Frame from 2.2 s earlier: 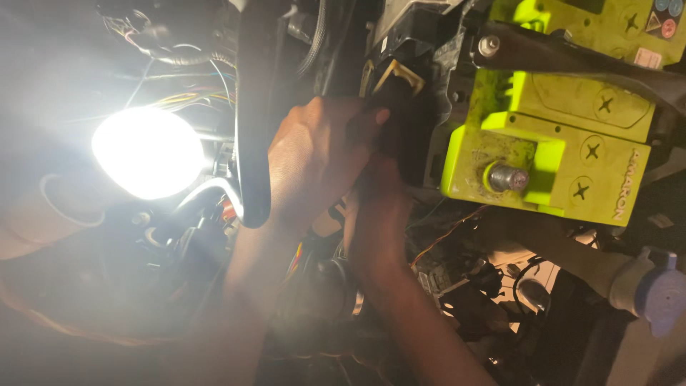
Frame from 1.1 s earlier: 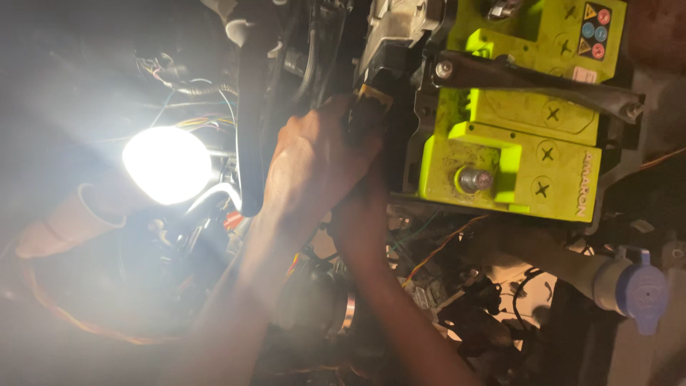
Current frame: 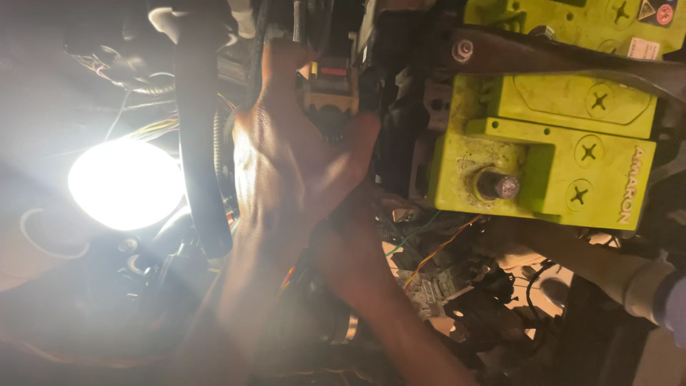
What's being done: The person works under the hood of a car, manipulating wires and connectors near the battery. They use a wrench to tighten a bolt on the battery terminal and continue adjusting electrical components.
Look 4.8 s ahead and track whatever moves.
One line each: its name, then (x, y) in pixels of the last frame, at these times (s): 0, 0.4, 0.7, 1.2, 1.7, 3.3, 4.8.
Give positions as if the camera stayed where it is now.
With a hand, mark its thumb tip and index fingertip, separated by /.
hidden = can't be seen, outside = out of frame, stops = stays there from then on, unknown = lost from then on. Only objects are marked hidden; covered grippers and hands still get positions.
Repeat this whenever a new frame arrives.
black wiring connector with yellow locking lever: (330, 94) (381, 85) (382, 89) (308, 117) (332, 117) hidden (351, 175)
left hand: (361, 122)/(309, 62) (393, 127)/(354, 55) (391, 124)/(362, 59) (350, 166)/(324, 121) (360, 142)/(346, 96) (302, 178)/(322, 169) (374, 202)/(388, 173)
right hand: (323, 192)/(332, 163) (312, 212)/(329, 176) (315, 219)/(335, 180) (314, 266)/(335, 212) (323, 221)/(329, 191) (311, 244)/(339, 176) (392, 303)/(390, 296)

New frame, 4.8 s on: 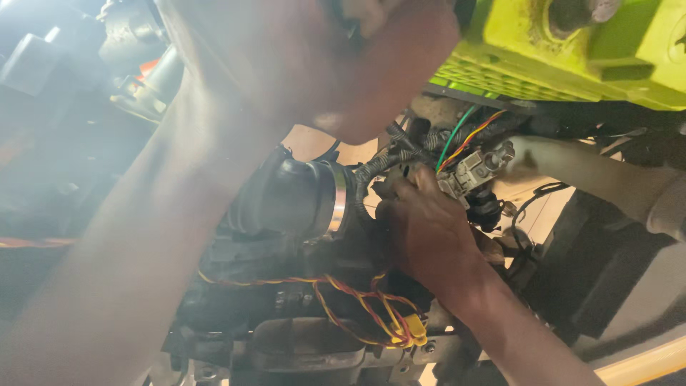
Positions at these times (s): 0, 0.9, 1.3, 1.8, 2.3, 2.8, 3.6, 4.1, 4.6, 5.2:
black wiring connector with yellow locking lever: (364, 13) outside outside outside outside outside outside outside outside outside
orange-faced wiring connector with yellow locking lever: hidden hidden hidden hidden hidden outside (524, 259) (491, 247) (498, 221) (494, 243)
right hand: (382, 225)/(381, 218) (375, 217)/(367, 190) (401, 214)/(393, 199) (328, 207)/(301, 161) (428, 214)/(394, 177) (624, 128)/(606, 126) (471, 159)/(518, 145) (418, 162)/(470, 133) (427, 154)/(472, 107) (423, 165)/(471, 142)

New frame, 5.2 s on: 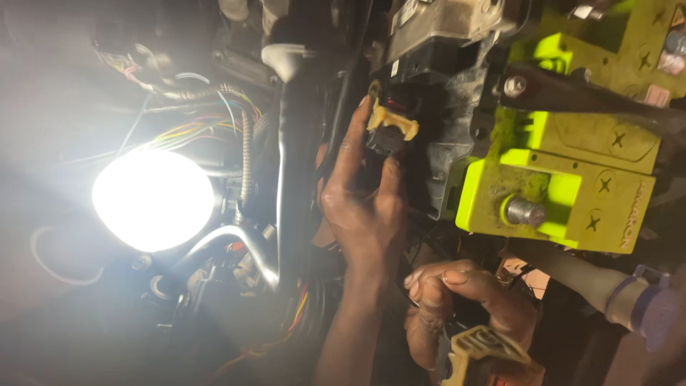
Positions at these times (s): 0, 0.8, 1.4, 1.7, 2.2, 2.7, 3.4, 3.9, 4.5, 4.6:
black wiring connector with yellow locking lever: (390, 124) (381, 130) (340, 175) (323, 224) (317, 263) hidden hidden hidden hidden hidden
orange-faced wiring connector with yellow locking lever: (488, 359) (510, 325) (420, 321) (444, 303) (370, 210) (367, 120) (399, 117) (394, 122) (400, 118) (399, 116)
left hand: (397, 164)/(370, 102) (384, 158)/(365, 134) (357, 207)/(356, 190) (352, 232)/(340, 204) (330, 269)/(325, 234) (418, 194)/(412, 153) (402, 162)/(400, 103) (405, 163)/(380, 102) (387, 175)/(374, 103) (385, 170)/(376, 96)
right hand: (429, 289)/(463, 277) (434, 248)/(467, 242) (367, 291)/(386, 266) (369, 291)/(405, 253) (358, 237)/(360, 185) (348, 172)/(353, 151) (357, 205)/(369, 184) (368, 234)/(381, 210) (374, 237)/(388, 212) (375, 234)/(390, 209)

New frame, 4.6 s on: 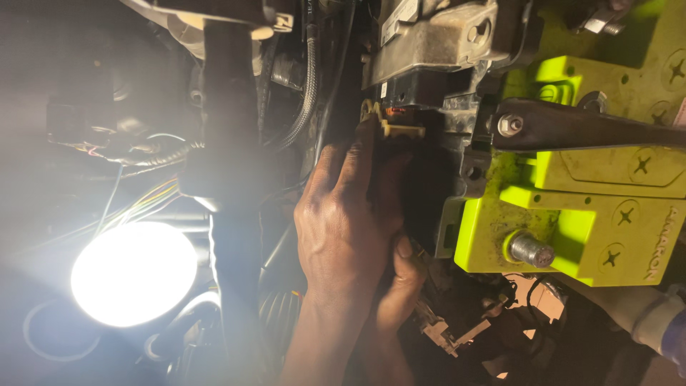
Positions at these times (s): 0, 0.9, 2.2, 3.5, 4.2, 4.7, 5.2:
orange-faced wiring connector with yellow locking lever: (399, 127) (401, 125) (403, 115) (400, 105) (406, 123) (408, 113) (407, 110)
left hand: (384, 190)/(367, 116) (372, 165)/(370, 110) (383, 162)/(388, 125) (386, 148)/(382, 108) (394, 151)/(378, 106) (391, 130)/(365, 91) (381, 128)/(365, 81)
right hand: (382, 247)/(396, 218) (384, 211)/(398, 172) (397, 193)/(374, 149) (403, 186)/(389, 145) (413, 181)/(371, 140) (419, 175)/(376, 133) (401, 174)/(354, 143)

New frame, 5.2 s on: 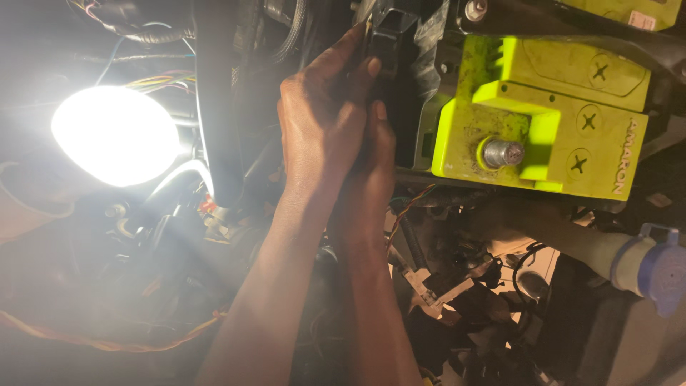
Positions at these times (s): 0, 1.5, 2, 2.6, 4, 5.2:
black wiring connector with yellow locking lever: hidden hidden hidden (339, 178) (394, 49) (397, 43)
orange-faced wiring connector with yellow locking lever: (388, 41) (383, 47) (380, 49) (377, 52) hidden hidden
left hand: (366, 70)/(352, 26) (359, 72)/(349, 74) (355, 77)/(343, 71) (364, 201)/(325, 137) (403, 85)/(365, 31) (395, 74)/outside
right hand: (384, 113)/(341, 91) (372, 83)/(354, 105) (362, 90)/(351, 104) (415, 229)/(395, 173) (374, 173)/(375, 139) (368, 163)/(369, 119)

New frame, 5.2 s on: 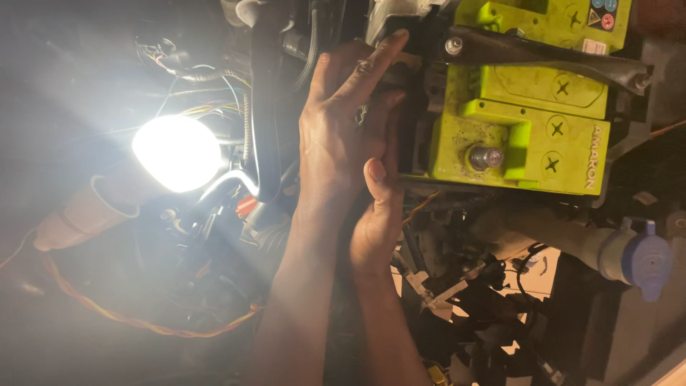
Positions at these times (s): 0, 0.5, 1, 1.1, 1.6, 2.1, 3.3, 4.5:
black wiring connector with yellow locking lever: (394, 73) (397, 73) (390, 74) (388, 72) (393, 59) (400, 59) (394, 70) (389, 65)
left hand: (394, 98)/(396, 39) (391, 89)/(401, 61) (377, 113)/(395, 72) (378, 116)/(392, 75) (383, 93)/(389, 62) (393, 74)/(373, 51) (383, 89)/(365, 58) (376, 126)/(355, 127)
right hand: (375, 173)/(374, 136) (374, 168)/(380, 105) (375, 164)/(384, 106) (375, 157)/(378, 112) (407, 104)/(378, 77) (419, 83)/(386, 61) (406, 87)/(368, 90) (398, 280)/(400, 246)

